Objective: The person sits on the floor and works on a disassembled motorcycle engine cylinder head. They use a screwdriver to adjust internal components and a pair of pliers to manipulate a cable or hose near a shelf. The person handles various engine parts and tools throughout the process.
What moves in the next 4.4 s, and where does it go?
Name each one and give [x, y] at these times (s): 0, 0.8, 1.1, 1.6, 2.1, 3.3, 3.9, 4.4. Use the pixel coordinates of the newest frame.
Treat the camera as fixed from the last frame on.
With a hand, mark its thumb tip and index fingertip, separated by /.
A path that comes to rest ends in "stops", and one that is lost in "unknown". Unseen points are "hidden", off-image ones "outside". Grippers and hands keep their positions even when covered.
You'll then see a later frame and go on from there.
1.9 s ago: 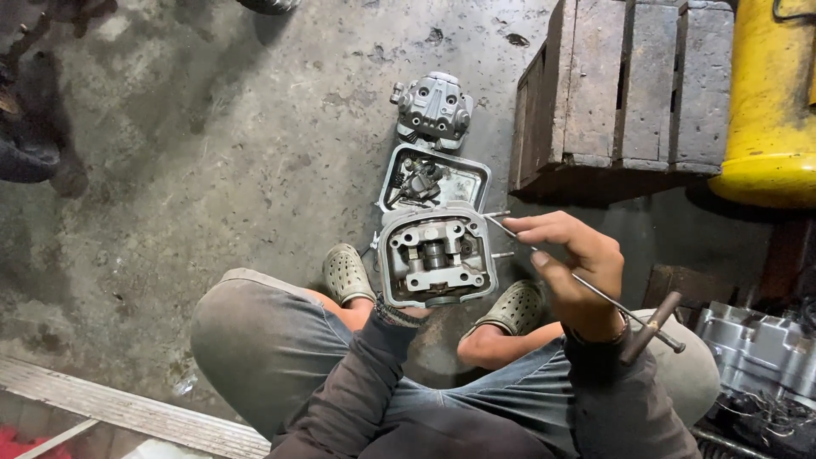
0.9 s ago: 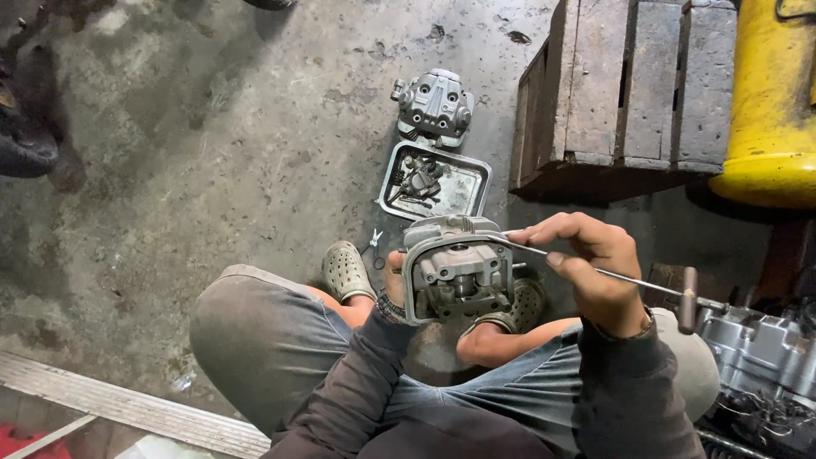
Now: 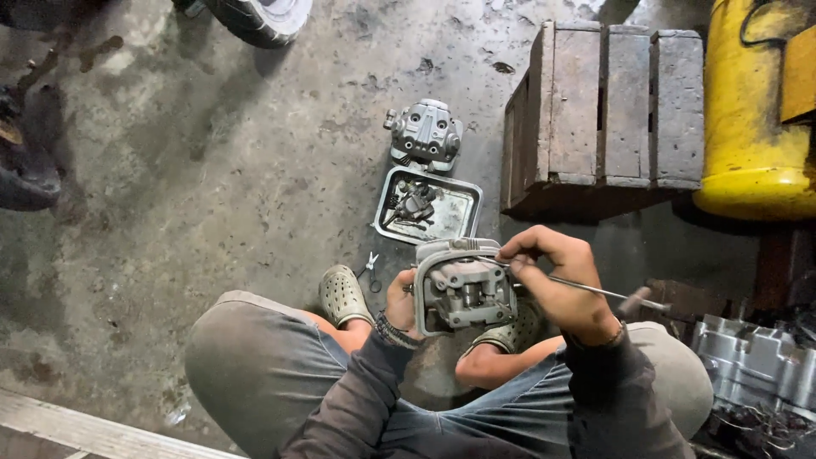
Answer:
gray metal cylinder head: [464, 287] [461, 285] [464, 281] [452, 265] [441, 261] stops
thin metal T-handle rod tool: [570, 283] [527, 276] [530, 269] [562, 274] [483, 293] stops
left hand: [411, 269]/[444, 273] [431, 255]/[467, 258] [435, 257]/[469, 261] [415, 246]/[452, 235] [400, 247]/[446, 237] [412, 249]/[445, 241] stops
right hand: [515, 262]/[503, 256] [486, 242]/[477, 250] [490, 235]/[482, 241] [528, 229]/[514, 228] [449, 256]/[443, 257] stops

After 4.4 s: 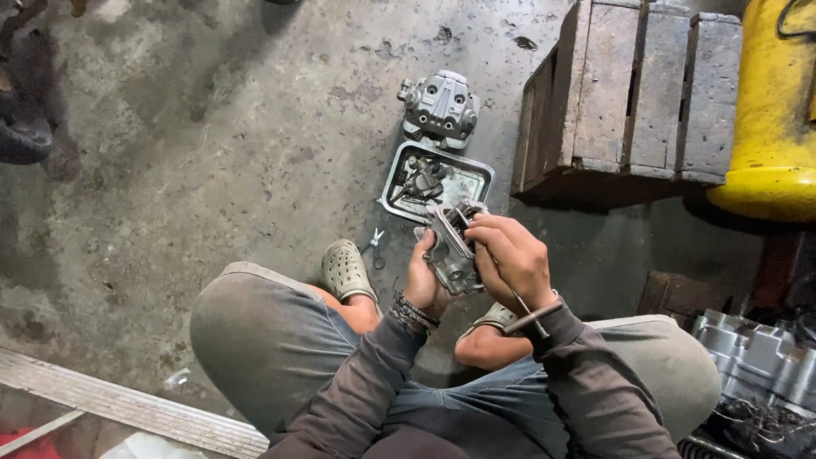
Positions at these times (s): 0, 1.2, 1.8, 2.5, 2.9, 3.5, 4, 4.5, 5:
right hand: [479, 235]/[468, 236] [475, 239]/[464, 239] [477, 233]/[465, 235] [485, 232]/[473, 235] [479, 236]/[467, 240] [492, 232]/[476, 234] [490, 233]/[472, 236] [496, 233]/[476, 233] [489, 236]/[472, 240]

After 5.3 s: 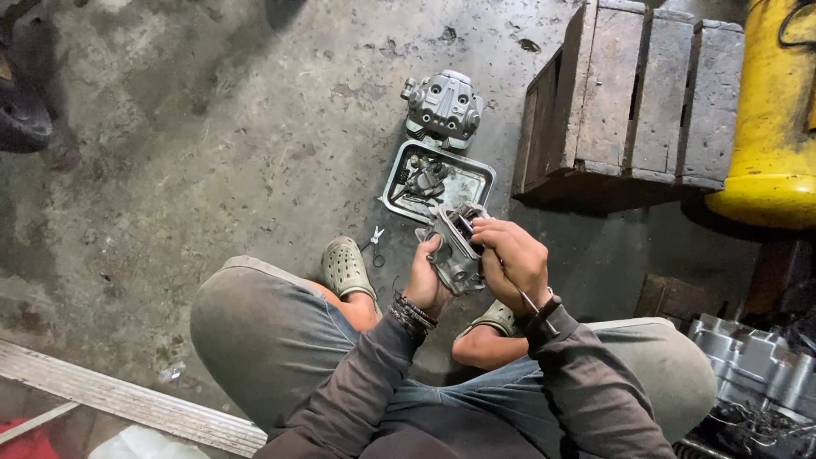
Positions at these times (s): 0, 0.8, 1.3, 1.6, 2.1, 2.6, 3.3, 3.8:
right hand: [487, 238]/[474, 241] [481, 243]/[469, 243] [486, 244]/[472, 250] [489, 247]/[473, 254] [486, 247]/[472, 253] [488, 243]/[475, 251] [484, 242]/[470, 257] [499, 235]/[484, 246]

